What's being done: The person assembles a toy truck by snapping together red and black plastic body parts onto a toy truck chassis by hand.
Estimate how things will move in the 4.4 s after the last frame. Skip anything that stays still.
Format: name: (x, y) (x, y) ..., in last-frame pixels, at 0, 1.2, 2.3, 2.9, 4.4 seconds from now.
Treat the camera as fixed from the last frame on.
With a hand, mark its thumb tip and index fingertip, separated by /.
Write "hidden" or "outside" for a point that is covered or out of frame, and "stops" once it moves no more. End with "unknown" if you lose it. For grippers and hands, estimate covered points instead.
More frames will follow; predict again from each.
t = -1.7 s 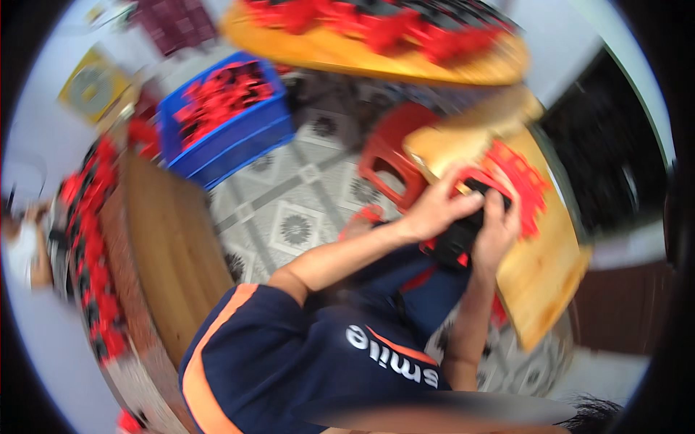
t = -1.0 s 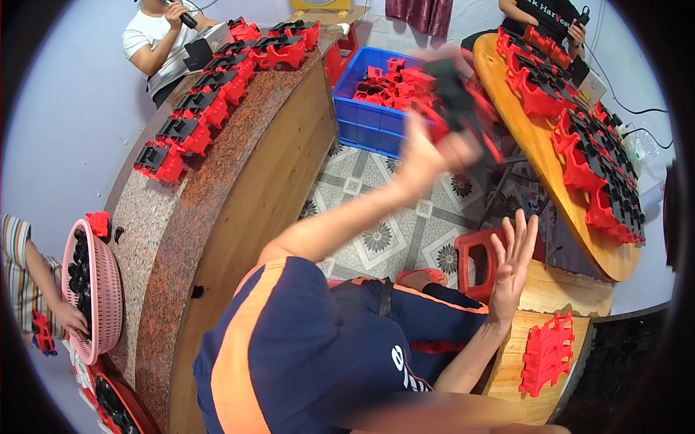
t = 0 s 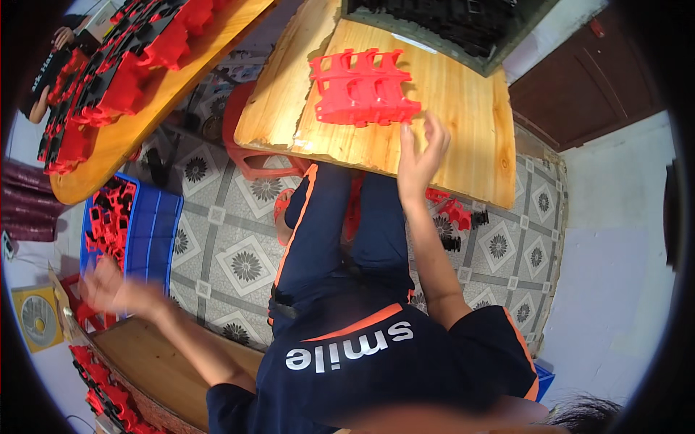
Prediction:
red truck body shell: (367, 107) (357, 145) (348, 163) (344, 164) (115, 390)
black truck chassis: hidden (460, 34) (422, 76) (365, 154) (107, 393)
left hand: (105, 265)/(96, 261) (371, 151)/(319, 106) (336, 159)/(307, 130) (345, 158)/(320, 128) (102, 400)/(112, 405)
right hand: (407, 127)/(423, 116) (461, 20)/(476, 13) (419, 81)/(424, 72) (381, 186)/(368, 167) (326, 177)/(317, 160)

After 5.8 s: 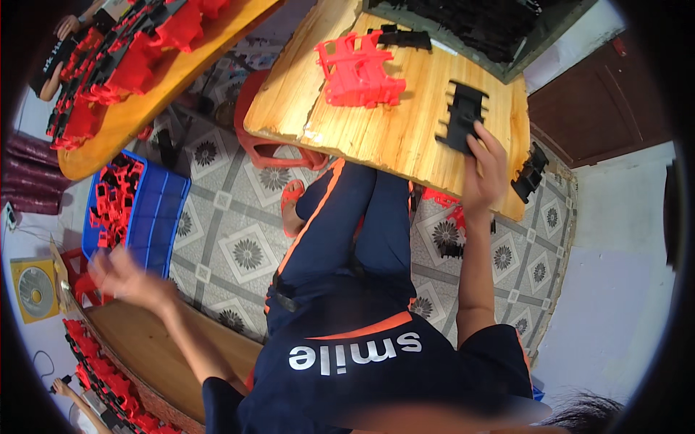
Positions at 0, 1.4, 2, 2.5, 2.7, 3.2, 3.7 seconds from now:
red truck body shell: (363, 84) (393, 69) (356, 127) (352, 143) (350, 144) (356, 127) (115, 359)
black truck chassis: (463, 117) (465, 86) (430, 88) (374, 132) (370, 136) (374, 119) (104, 376)
left hand: (118, 250)/(108, 247) (373, 95)/(328, 47) (335, 115)/(326, 95) (353, 128)/(337, 100) (359, 135)/(335, 99) (367, 168)/(316, 105) (108, 361)/(105, 363)
right hand: (467, 155)/(467, 142) (425, 119)/(425, 106) (441, 100)/(437, 89) (386, 168)/(380, 147) (381, 168)/(379, 143) (392, 91)/(389, 81) (273, 124)/(260, 111)

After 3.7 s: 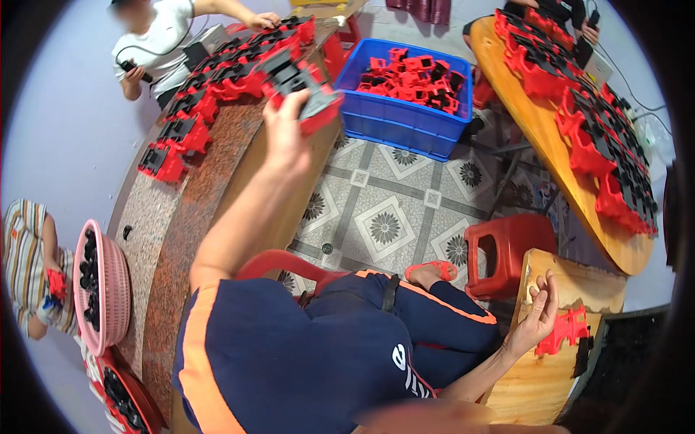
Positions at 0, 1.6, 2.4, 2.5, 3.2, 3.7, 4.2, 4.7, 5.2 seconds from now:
red truck body shell: (565, 329) (561, 319) (528, 324) (528, 322) (519, 335) (519, 347) (537, 325) (400, 128) (213, 131)
black truck chassis: hidden (509, 425) (533, 400) (534, 397) (538, 358) (528, 356) (536, 334) (401, 124) (206, 119)
left hand: (311, 92)/(297, 82) (561, 337)/(578, 310) (546, 301)/(545, 315) (546, 303)/(546, 315) (536, 335)/(543, 317) (533, 348)/(547, 309) (537, 336)/(569, 288) (382, 105)/(374, 88) (188, 112)/(194, 113)
right hand: (547, 293)/(554, 277) (497, 424)/(509, 433) (524, 412)/(535, 411) (524, 409)/(534, 407) (516, 364)/(525, 375) (536, 371)/(548, 381) (573, 340)/(577, 324) (536, 227)/(527, 179) (501, 258)/(499, 244)

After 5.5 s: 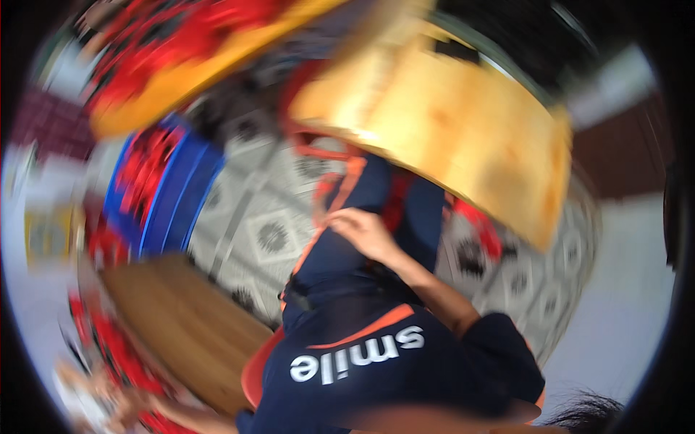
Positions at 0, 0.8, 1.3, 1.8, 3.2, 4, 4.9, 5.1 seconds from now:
black truck chassis: (457, 50) (457, 50) (457, 50) (457, 50) (457, 50) (518, 100) (512, 158) (478, 158)
red truck body shell: hidden (511, 209) (501, 206) (561, 279) (532, 107) (369, 128) (417, 142) (426, 144)
stack of red truck body shells: hidden (519, 200) (515, 198) (584, 257) (442, 95) stops
left hand: (127, 315)/(122, 308) (497, 200)/(512, 171) (495, 208)/(507, 175) (514, 235)/(552, 201) (507, 156)/(475, 59) (331, 122)/(355, 104) (400, 144)/(373, 101) (418, 155)/(381, 101)
right hand: (336, 224)/(331, 218) (494, 218)/(515, 226) (504, 201)/(515, 209) (577, 307)/(575, 280) (521, 162)/(533, 157) (523, 110)/(534, 104) (525, 164)/(529, 151) (486, 191)/(500, 189)

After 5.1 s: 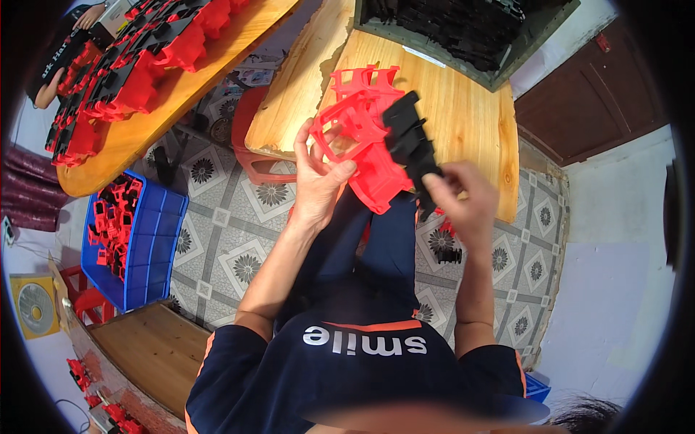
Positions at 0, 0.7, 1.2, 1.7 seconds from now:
black truck chassis: (412, 150) (374, 158) (337, 189) (174, 197)
red truck body shell: (361, 150) (352, 167) (328, 185) (172, 198)
left hand: (353, 163)/(312, 119) (358, 174)/(315, 122) (315, 166)/(297, 129) (192, 216)/(142, 208)
right hand: (427, 179)/(441, 173) (382, 192)/(405, 186) (333, 151)/(337, 124) (211, 210)/(204, 164)

